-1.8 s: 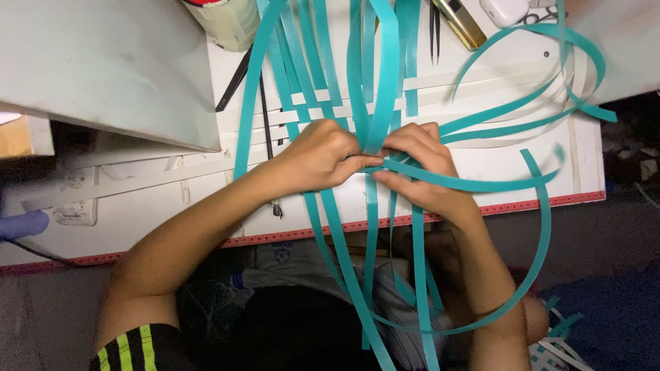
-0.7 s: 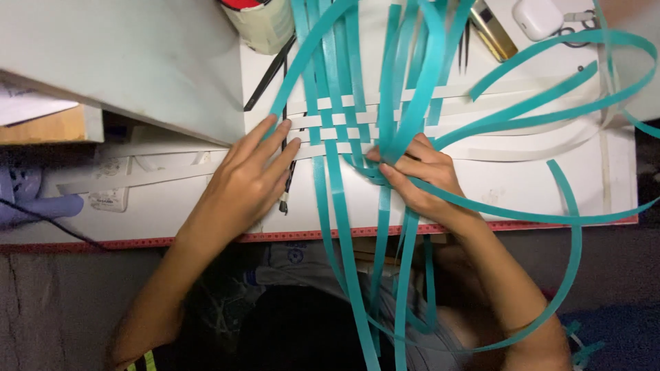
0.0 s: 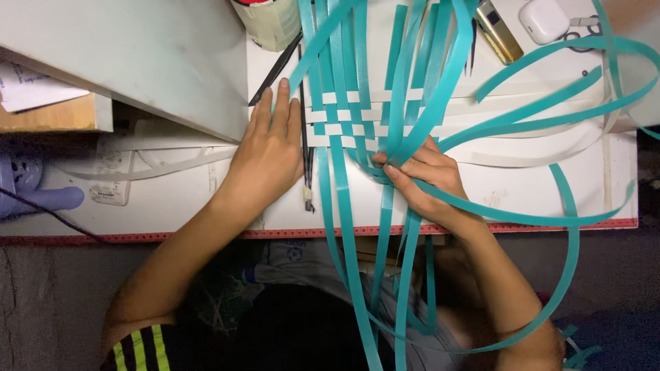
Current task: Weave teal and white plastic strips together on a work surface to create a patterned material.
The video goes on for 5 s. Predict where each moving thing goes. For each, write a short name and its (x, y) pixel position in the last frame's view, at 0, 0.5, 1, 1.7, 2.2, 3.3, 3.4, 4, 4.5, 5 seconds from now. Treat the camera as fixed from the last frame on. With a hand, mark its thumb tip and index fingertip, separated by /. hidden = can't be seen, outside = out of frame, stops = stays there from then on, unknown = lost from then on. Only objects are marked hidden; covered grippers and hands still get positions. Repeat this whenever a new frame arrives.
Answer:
woven teal and white plastic strips: (373, 122) (373, 117) (377, 116) (377, 118) (395, 137) (392, 139) (390, 134) (373, 126) (364, 129) (370, 128)
long black clamp stick with taped end: (304, 132) (307, 126) (314, 121) (317, 122) (342, 160) (335, 165) (335, 165) (314, 184) (113, 185) (147, 166)
left hand: (288, 145)/(293, 103) (293, 113)/(292, 107) (307, 101)/(301, 112) (301, 85)/(302, 87) (363, 147)/(364, 104) (283, 130)/(324, 95) (253, 150)/(314, 138) (308, 229)/(300, 225) (95, 236)/(85, 222) (151, 189)/(138, 169)
right hand: (389, 168)/(376, 160) (388, 170)/(381, 176) (389, 169)/(380, 170) (390, 167)/(375, 161) (391, 164)/(402, 183) (408, 161)/(369, 145) (405, 162)/(370, 147) (399, 155)/(380, 159) (384, 159)/(377, 166) (392, 157)/(365, 156)

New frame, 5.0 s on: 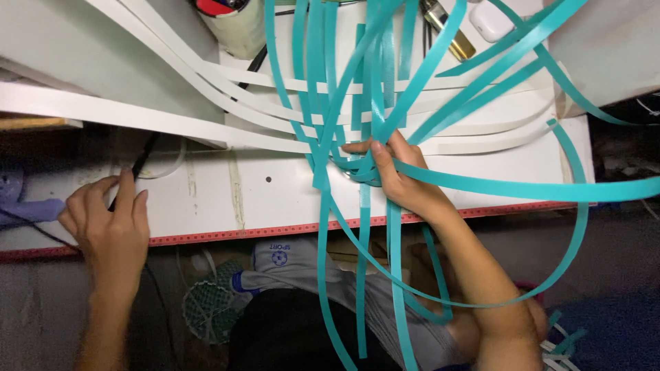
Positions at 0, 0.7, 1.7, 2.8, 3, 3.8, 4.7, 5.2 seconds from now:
woven teal and white plastic strips: (353, 118) (357, 116) (379, 109) (382, 108) (382, 110) (375, 110) (383, 100) (376, 121)
long black clamp stick with taped end: (139, 167) (138, 189) stops
left hand: (144, 191)/(130, 172) (326, 157)/(305, 113) (362, 114)/(359, 94) (335, 131)/(346, 111) (325, 151)/(336, 146) (330, 37)/(348, 39) (362, 11)/(372, 27) (326, 72)/(356, 71)
right hand: (375, 143)/(351, 147) (385, 135)/(376, 142) (383, 135)/(376, 93) (404, 130)/(391, 136) (404, 130)/(391, 136) (399, 138)/(385, 141) (401, 140)/(384, 136) (399, 140)/(380, 131)

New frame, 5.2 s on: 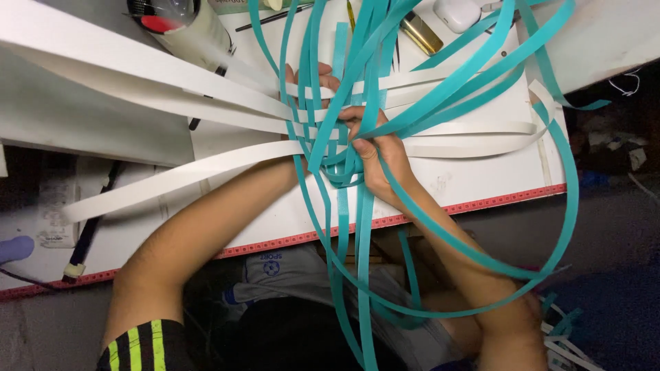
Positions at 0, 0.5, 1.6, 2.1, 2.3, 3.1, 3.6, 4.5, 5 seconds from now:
woven teal and white plastic strips: (340, 120) (339, 122) (339, 120) (340, 123) (340, 122) (342, 125) (334, 131) (337, 142) (341, 140)
left hand: (287, 75)/(316, 70) (285, 86)/(332, 81) (319, 76)/(345, 71) (311, 94)/(316, 83) (255, 169)/(256, 159) (279, 184)/(317, 164) (317, 189)/(310, 144) (318, 175)/(311, 139) (320, 167)/(313, 131)
right hand: (359, 137)/(344, 129) (366, 142)/(355, 138) (326, 181)/(328, 189) (346, 211)/(320, 208) (348, 219)/(323, 199) (385, 252)/(388, 223) (424, 258)/(419, 223) (370, 148)/(378, 116) (365, 144)/(381, 111)

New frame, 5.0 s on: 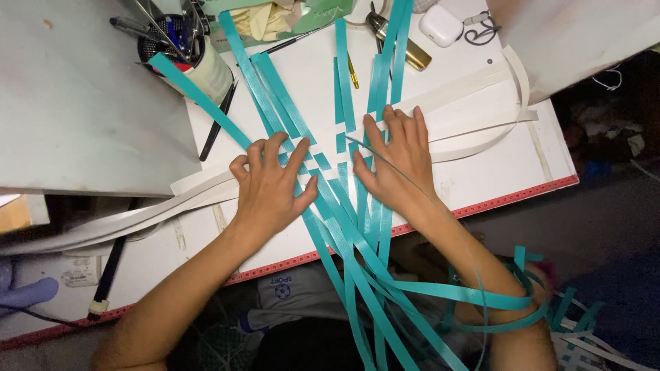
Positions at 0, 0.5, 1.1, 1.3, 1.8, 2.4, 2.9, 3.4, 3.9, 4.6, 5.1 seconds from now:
woven teal and white plastic strips: (332, 149) (330, 147) (331, 145) (331, 146) (334, 144) (337, 139) (330, 148) (332, 140) (339, 135) (330, 138) (333, 140)
left hand: (314, 177)/(305, 144) (312, 175)/(307, 145) (320, 180)/(310, 147) (325, 182)/(310, 144) (332, 164)/(314, 125) (341, 135)/(328, 104) (311, 203)/(283, 169) (322, 207)/(298, 159) (316, 203)/(312, 154) (315, 200)/(278, 148) (306, 211)/(280, 151)
right hand: (355, 151)/(366, 119) (353, 151)/(360, 117) (360, 138)/(364, 115) (359, 138)/(363, 115) (357, 141)/(364, 116) (359, 143)/(363, 117) (360, 141)/(364, 120) (355, 147)/(359, 121) (358, 149)/(362, 118) (339, 206)/(328, 175) (346, 205)/(327, 183)

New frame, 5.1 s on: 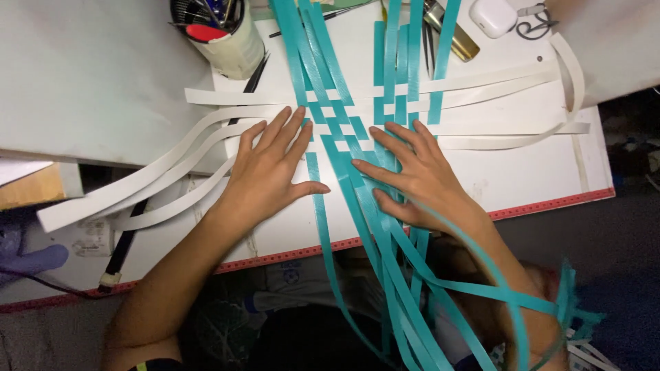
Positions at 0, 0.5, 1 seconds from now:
right hand: (373, 189)/(355, 165) (373, 204)/(340, 187) (368, 202)/(336, 185)

